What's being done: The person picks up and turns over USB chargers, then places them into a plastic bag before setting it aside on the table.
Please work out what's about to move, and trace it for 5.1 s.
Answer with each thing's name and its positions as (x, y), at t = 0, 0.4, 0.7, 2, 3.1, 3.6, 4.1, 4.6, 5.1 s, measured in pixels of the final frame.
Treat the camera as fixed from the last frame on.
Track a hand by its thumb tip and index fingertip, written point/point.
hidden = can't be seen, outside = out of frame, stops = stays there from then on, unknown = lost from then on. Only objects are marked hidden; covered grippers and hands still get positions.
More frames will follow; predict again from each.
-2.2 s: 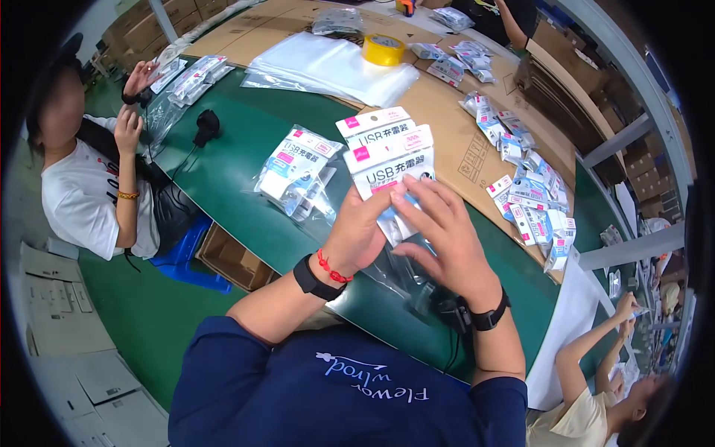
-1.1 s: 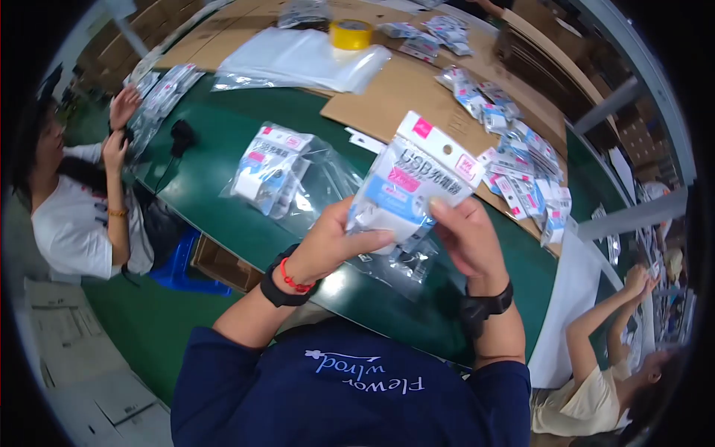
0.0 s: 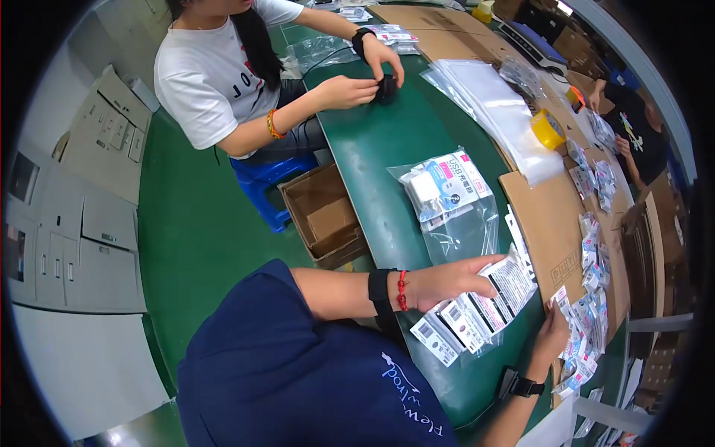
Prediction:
stack of packaged USB chargers: (478, 307) (484, 314) (485, 324) (515, 297) (515, 326) (550, 356) (536, 371) (524, 361) (518, 359)
clear plastic bag with chargers: (460, 229) (460, 229) (460, 229) (460, 229) (460, 229) (460, 229) (469, 257) (493, 273) (503, 278)
packaged USB charger: (562, 311) (594, 301) (582, 296) (524, 326) hidden hidden hidden hidden hidden
left hand: (494, 292)/(512, 261) (504, 300)/(522, 271) (511, 297)/(525, 280) (511, 291)/(528, 238) (522, 330)/(550, 276) (496, 318)/(496, 304) (481, 291)/(478, 281) (498, 340)/(508, 323) (500, 309)/(501, 302)
right hand: (549, 315)/(558, 302) (610, 320)/(615, 314) (604, 331)/(610, 322) (520, 330)/(549, 309) (521, 342)/(528, 309) (562, 360)/(566, 346) (548, 371)/(549, 358) (539, 359)/(538, 347) (533, 358)/(533, 343)

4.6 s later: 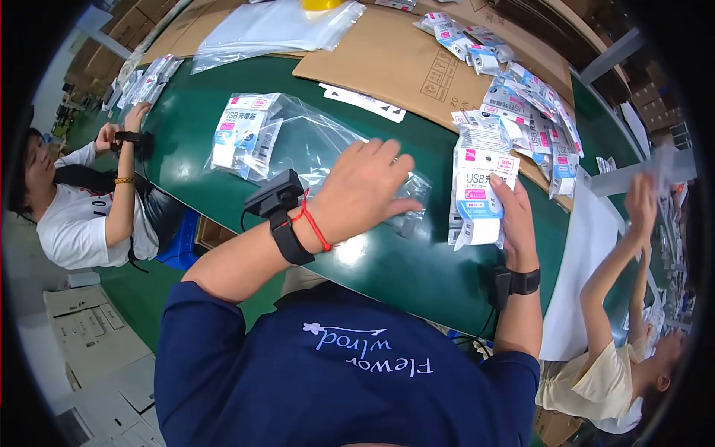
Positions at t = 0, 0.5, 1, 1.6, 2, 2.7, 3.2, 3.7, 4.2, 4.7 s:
stack of packaged USB chargers: (483, 190) (473, 195) (442, 232) (450, 197) (426, 219) (384, 189) (362, 185) (346, 161) (316, 169) (293, 155)
clear plastic bag with chargers: (315, 154) (323, 149) (323, 149) (316, 158) (303, 156) (302, 158) (297, 157) (309, 158) (314, 164) (308, 160)
left hand: (411, 199)/(399, 176) (400, 167)/(395, 161) (445, 124)/(447, 116) (388, 209)/(372, 193) (382, 196)/(372, 196) (380, 217)/(376, 210) (399, 264)/(410, 266) (402, 250)/(413, 266) (405, 260)/(417, 275) (348, 209)/(354, 190)
right hand: (495, 175)/(487, 165) (483, 181)/(476, 166) (443, 219)/(438, 200) (457, 179)/(451, 170) (427, 200)/(424, 187) (388, 185)/(383, 174) (367, 170)/(365, 166) (360, 142)/(358, 146) (347, 176)/(346, 183) (345, 157)/(344, 166)

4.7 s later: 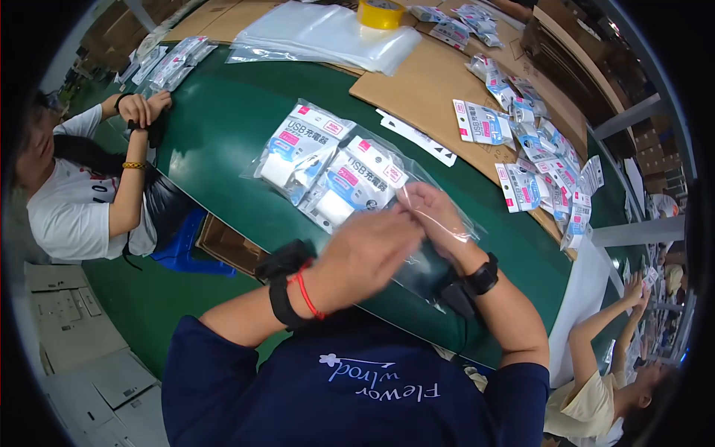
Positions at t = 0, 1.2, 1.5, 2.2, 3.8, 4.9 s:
stack of packaged USB chargers: hidden hidden hidden hidden (455, 214) (491, 203)
packaged USB charger: hidden hidden hidden hidden (527, 249) (486, 212)
left hand: (412, 254)/(418, 236) (440, 236)/(476, 214) (420, 221)/(448, 183) (407, 241)/(432, 218) (433, 250)/(432, 223) (482, 202)/(466, 168)
right hand: (399, 195)/(392, 202) (455, 78)/(457, 63) (433, 71)/(437, 56) (430, 93)/(431, 73) (509, 263)/(528, 238) (510, 209)/(506, 184)

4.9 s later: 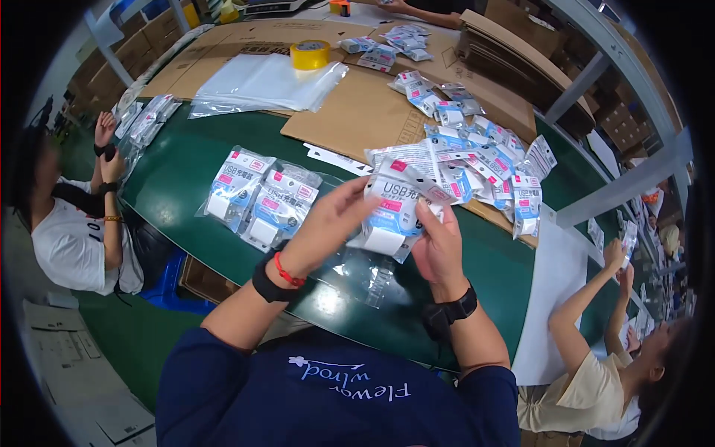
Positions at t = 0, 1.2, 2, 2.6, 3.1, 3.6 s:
stack of packaged USB chargers: (400, 203) (403, 227) (448, 203) (398, 269) (380, 275) (381, 269)
left hand: (379, 201)/(370, 176) (383, 228)/(382, 198) (366, 261)/(358, 256) (362, 251)/(356, 248) (366, 266)/(362, 260) (359, 273)/(357, 270)
right hand: (423, 205)/(419, 183) (421, 224)/(433, 187) (467, 186)/(467, 168) (385, 255)/(373, 233) (371, 254)/(359, 223) (365, 250)/(356, 238)

